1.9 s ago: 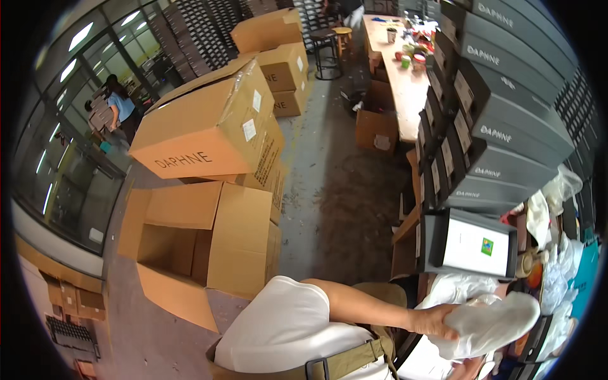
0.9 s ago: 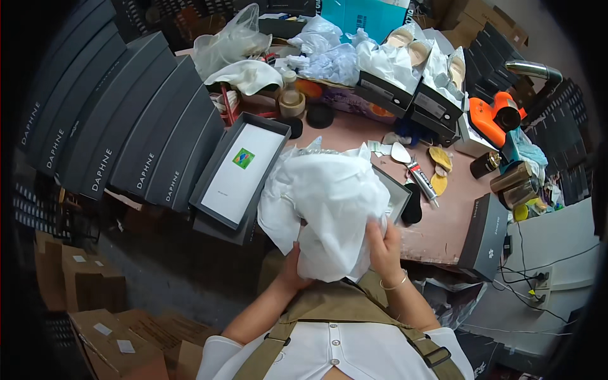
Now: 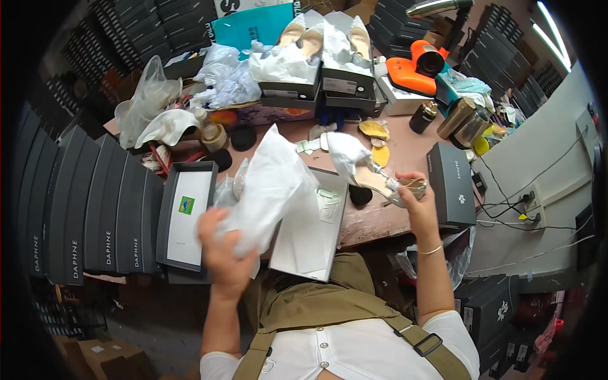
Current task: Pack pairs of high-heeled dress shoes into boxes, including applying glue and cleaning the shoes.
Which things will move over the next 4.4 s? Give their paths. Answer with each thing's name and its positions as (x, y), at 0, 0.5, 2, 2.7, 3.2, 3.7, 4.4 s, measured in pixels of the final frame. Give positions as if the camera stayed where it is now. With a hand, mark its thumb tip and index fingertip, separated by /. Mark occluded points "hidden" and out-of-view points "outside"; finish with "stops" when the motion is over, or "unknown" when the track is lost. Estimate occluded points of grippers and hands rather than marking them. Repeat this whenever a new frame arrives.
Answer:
silver glitter high-heeled shoe: (375, 178) (303, 245) (286, 260) (282, 260) (285, 290) (290, 291) (259, 281)
white fabric shoe bag: (268, 190) (310, 203) stops
translucent white wrapping sheet: (346, 152) (291, 191) hidden (315, 203) stops
left hand: (254, 242)/(247, 232) (273, 214)/(303, 214) (280, 259)/(295, 252) (251, 254)/(266, 236) (240, 245)/(257, 237) (246, 247)/(263, 237) (261, 275)/(269, 264)
right hand: (400, 187)/(403, 175) (323, 261)/(316, 239) (314, 221)/(316, 220) (257, 253)/(268, 243) (260, 293)/(268, 274) (271, 267)/(269, 250) (290, 247)/(279, 226)

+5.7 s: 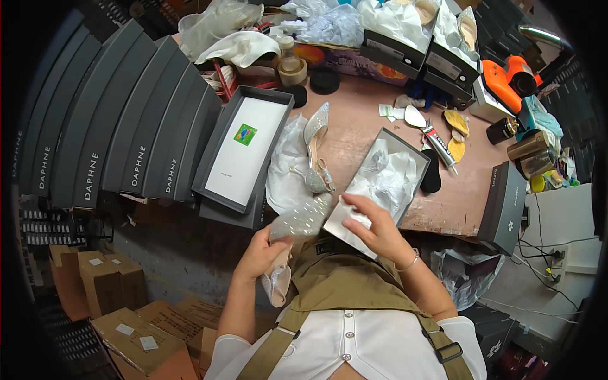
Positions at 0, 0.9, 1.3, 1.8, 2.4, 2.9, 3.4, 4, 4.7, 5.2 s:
silver glitter high-heeled shoe: (290, 242) (300, 217) (323, 221) (330, 231) (326, 226) (313, 162) (319, 153) stops
silver glitter high-heeled shoe: (316, 152) (339, 208) (377, 206) (390, 234) (393, 230) (462, 198) (476, 218) stops
translucent white wrapping sheet: (389, 176) (389, 176) (389, 176) (389, 176) (389, 176) (389, 176) (368, 156) (357, 189) (383, 193) (373, 197)
translucent white wrapping sheet: hidden hidden hidden hidden hidden hidden hidden hidden (396, 233) (384, 225)
left hand: (289, 240)/(292, 229) (304, 216)/(327, 210) (322, 219)/(336, 213) (334, 228)/(343, 224) (326, 220)/(334, 220) (305, 164)/(296, 152) (360, 185)/(344, 149) (305, 143)/(308, 138) (355, 182)/(361, 182) (351, 175)/(350, 162)
right hand: (345, 224)/(343, 196) (369, 239)/(378, 199) (378, 214)/(371, 207) (392, 234)/(385, 222) (399, 229)/(393, 215) (464, 199)/(464, 204) (385, 189)/(385, 183) (418, 224)/(408, 226) (413, 187)/(400, 196) (413, 188)/(403, 196)

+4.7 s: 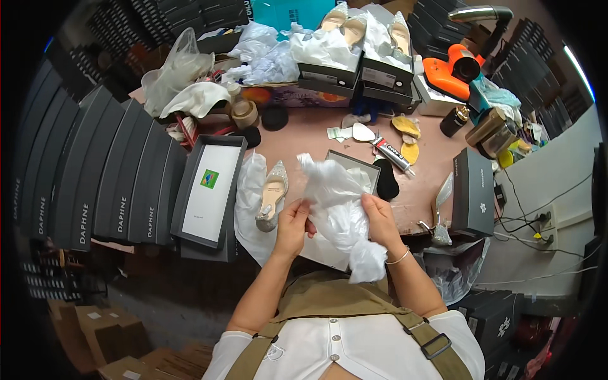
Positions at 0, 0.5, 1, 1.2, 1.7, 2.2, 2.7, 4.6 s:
translucent white wrapping sheet: (334, 209) (327, 214) (246, 203) (275, 196) (282, 205) (299, 229) (314, 220) (309, 219)
translucent white wrapping sheet: (356, 242) (342, 238) (363, 168) (346, 185) stops
left hand: (307, 205)/(314, 204) (301, 199)/(300, 188) (225, 208)/(220, 193) (252, 199)/(236, 180) (251, 193)/(247, 176) (231, 193)/(224, 182) (244, 189)/(237, 179) (259, 172)/(265, 165)
right hand: (362, 197)/(352, 209) (362, 198)/(356, 208) (363, 184)/(367, 185) (327, 212)/(332, 210) (323, 232)/(326, 227) (373, 258)/(375, 248) (433, 241)/(437, 232) (386, 268)/(387, 262)

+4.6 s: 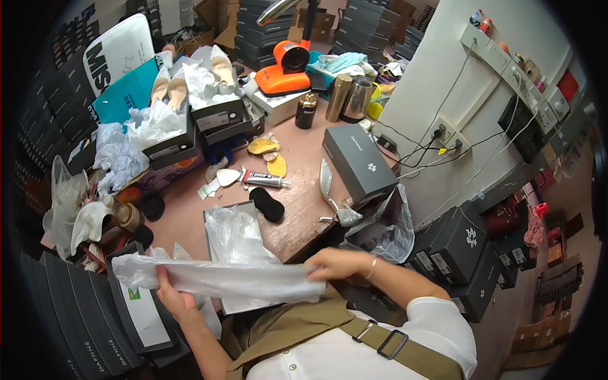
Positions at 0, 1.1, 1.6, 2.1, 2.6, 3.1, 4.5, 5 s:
silver glitter high-heeled shoe: (181, 254) (189, 267) (265, 345) (261, 323) (253, 324) (249, 321) (242, 326) (246, 326)
translucent white wrapping sheet: (223, 278) (222, 230) (220, 290) (229, 298) (208, 291) (209, 303) (202, 313) (216, 293)
left hand: (161, 264)/(163, 254) (190, 286)/(188, 274) (228, 331)/(255, 309) (239, 320)/(236, 301) (245, 315)/(240, 299) (240, 314)/(232, 298) (228, 320)/(222, 303) (239, 318)/(233, 300)
right hand: (311, 280)/(310, 274) (234, 225)/(233, 219) (258, 307)/(251, 301) (264, 300)/(258, 293) (255, 277)/(245, 272) (249, 270)/(244, 267) (234, 279)/(214, 258) (232, 269)/(230, 272)

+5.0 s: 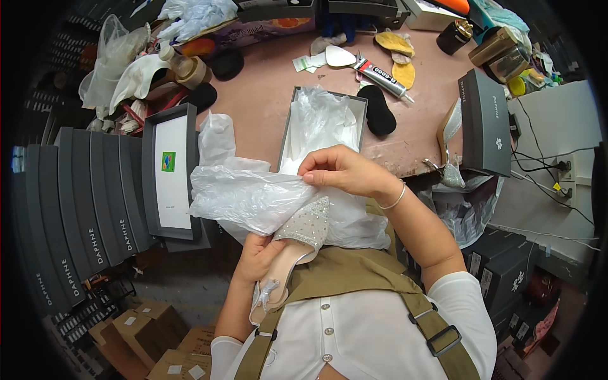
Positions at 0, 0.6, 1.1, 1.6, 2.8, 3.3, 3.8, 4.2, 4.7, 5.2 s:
silver glitter high-heeled shoe: (290, 255) (275, 255) (286, 248) (302, 266) (298, 249) (313, 251) (316, 245) (311, 241) (304, 235) (299, 221)
translucent white wrapping sheet: (271, 199) (247, 203) (315, 179) (317, 187) (309, 183) (296, 188) (299, 205) (296, 195) (284, 187) (275, 174)
left hand: (285, 238)/(288, 212) (272, 231)/(274, 212) (276, 204)/(266, 175) (289, 214)/(278, 183) (287, 212)/(269, 179) (278, 219)/(271, 185) (291, 213)/(277, 176) (285, 215)/(275, 177) (282, 215)/(269, 179) (281, 199)/(263, 175)
right hand: (306, 180)/(300, 181) (298, 215)/(272, 168) (306, 223)/(313, 218) (302, 252)/(301, 243) (334, 160)/(343, 155) (284, 233)/(278, 218) (301, 245)/(293, 226) (305, 234)/(295, 226) (301, 215)/(287, 196) (300, 204)/(280, 175)

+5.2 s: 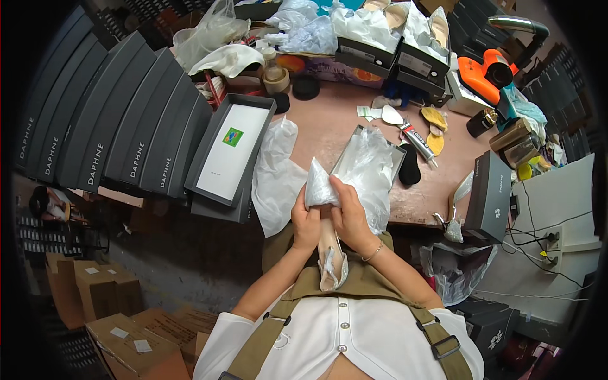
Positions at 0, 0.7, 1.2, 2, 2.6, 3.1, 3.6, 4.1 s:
silver glitter high-heeled shoe: (327, 228) (298, 166) stops
translucent white wrapping sheet: (319, 185) (274, 140) stops
translucent white wrapping sheet: (367, 171) (363, 181) (326, 221) (338, 209) (342, 219) (340, 219) (325, 209) (430, 220)
left hand: (319, 205)/(311, 182) (345, 227)/(356, 190) (327, 216)/(336, 205) (266, 213)/(262, 210) (265, 225)/(265, 212) (251, 205)/(261, 212) (253, 198)/(266, 177) (349, 190)/(356, 180)
right hand: (337, 211)/(332, 180) (379, 213)/(388, 209) (354, 233)/(341, 205) (401, 199)/(404, 196) (422, 198)/(423, 189) (426, 227)/(423, 219) (349, 210)/(352, 205) (442, 226)/(443, 225)

